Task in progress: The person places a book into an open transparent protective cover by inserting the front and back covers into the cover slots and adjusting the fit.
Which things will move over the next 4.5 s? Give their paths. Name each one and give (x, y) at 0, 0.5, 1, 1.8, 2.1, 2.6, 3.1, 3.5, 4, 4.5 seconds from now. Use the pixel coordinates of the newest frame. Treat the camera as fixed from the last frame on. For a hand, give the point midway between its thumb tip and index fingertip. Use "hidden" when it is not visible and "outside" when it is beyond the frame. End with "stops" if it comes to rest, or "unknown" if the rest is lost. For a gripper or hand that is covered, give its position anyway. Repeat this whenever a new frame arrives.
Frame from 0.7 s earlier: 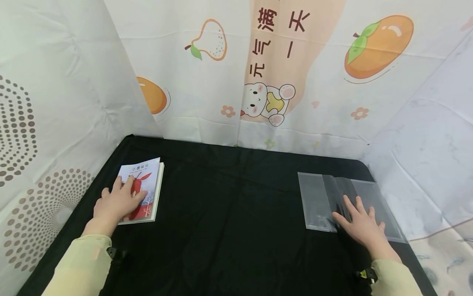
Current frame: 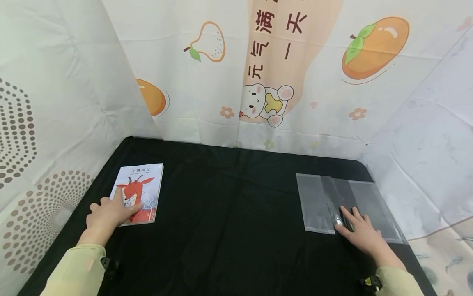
book with red deer illustration: (136, 194) (136, 194) (136, 194) (137, 193) (136, 194) (135, 195) (137, 193) (139, 189) (146, 185) (156, 181)
transparent plastic book cover: (347, 206) (346, 206) (346, 206) (343, 206) (341, 205) (337, 205) (333, 204) (329, 203) (324, 201) (320, 201)
left hand: (130, 200) (132, 202) (131, 200) (128, 196) (118, 196) (117, 200) (119, 197) (123, 188) (128, 183) (139, 179)

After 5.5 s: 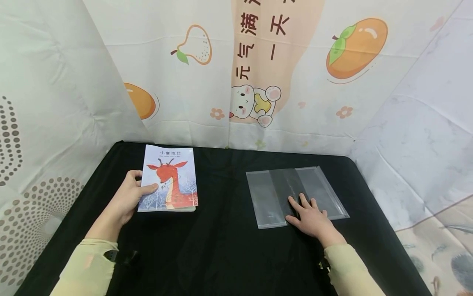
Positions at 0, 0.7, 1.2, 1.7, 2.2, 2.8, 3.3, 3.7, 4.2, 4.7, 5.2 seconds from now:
book with red deer illustration: (169, 178) (179, 176) (184, 175) (186, 175) (187, 174) (194, 172) (199, 172) (203, 171) (205, 170) (206, 171) (210, 171)
transparent plastic book cover: (293, 196) (285, 198) (278, 198) (272, 199) (268, 198) (260, 201) (253, 203) (249, 203) (249, 204) (249, 205) (247, 209)
left hand: (152, 178) (163, 175) (168, 174) (170, 174) (172, 174) (179, 172) (183, 171) (188, 170) (189, 169) (191, 170) (195, 170)
right hand: (293, 209) (284, 210) (277, 209) (271, 209) (265, 209) (257, 212) (251, 212) (246, 214) (246, 216) (252, 208) (280, 200)

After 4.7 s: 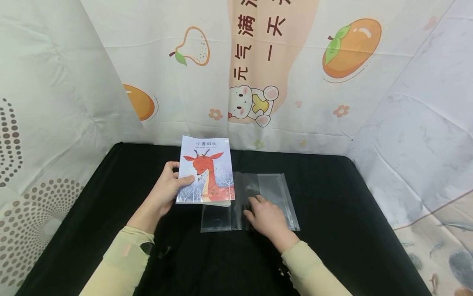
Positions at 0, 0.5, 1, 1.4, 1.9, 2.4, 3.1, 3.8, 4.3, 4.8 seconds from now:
book with red deer illustration: (205, 170) (209, 170) (215, 169) (221, 169) (232, 169) (243, 169) (259, 171) (261, 187) (254, 193) (252, 195)
left hand: (190, 169) (194, 169) (201, 169) (205, 169) (217, 168) (229, 169) (244, 172) (248, 186) (244, 192) (241, 194)
right hand: (252, 207) (279, 199) (297, 199) (303, 203) stops

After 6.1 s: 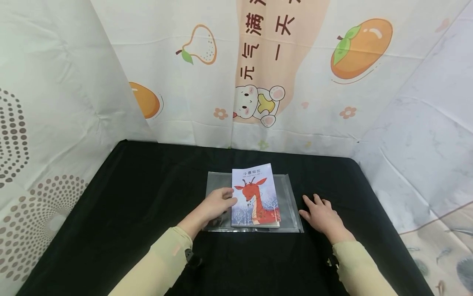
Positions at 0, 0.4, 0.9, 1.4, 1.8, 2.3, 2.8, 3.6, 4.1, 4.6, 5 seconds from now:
book with red deer illustration: (254, 197) (254, 197) (254, 197) (254, 197) (253, 197) (254, 198) (255, 198) (257, 198) (262, 199) (265, 199) (267, 199)
left hand: (239, 196) (237, 195) (232, 202) (230, 212) (228, 216) stops
right hand: (307, 205) (306, 200) (284, 196) (263, 209) (258, 217) (259, 218) (261, 219) (264, 219) (268, 219) (272, 220) (274, 221)

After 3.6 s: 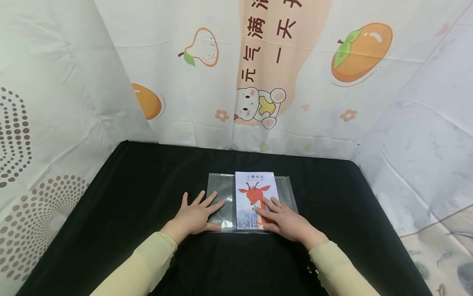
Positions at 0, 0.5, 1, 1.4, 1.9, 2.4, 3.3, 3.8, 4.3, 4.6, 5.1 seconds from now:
book with red deer illustration: (257, 200) (262, 200) (266, 201) (268, 201) (271, 201) stops
right hand: (264, 221) (269, 221) (272, 222) (275, 222) (277, 222) (279, 223) unknown

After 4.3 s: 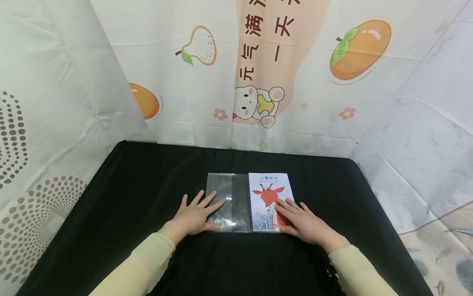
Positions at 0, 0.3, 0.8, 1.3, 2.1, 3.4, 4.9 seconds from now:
right hand: (282, 220) (284, 222) (285, 222) (285, 218) (284, 216) (271, 209) (261, 205)

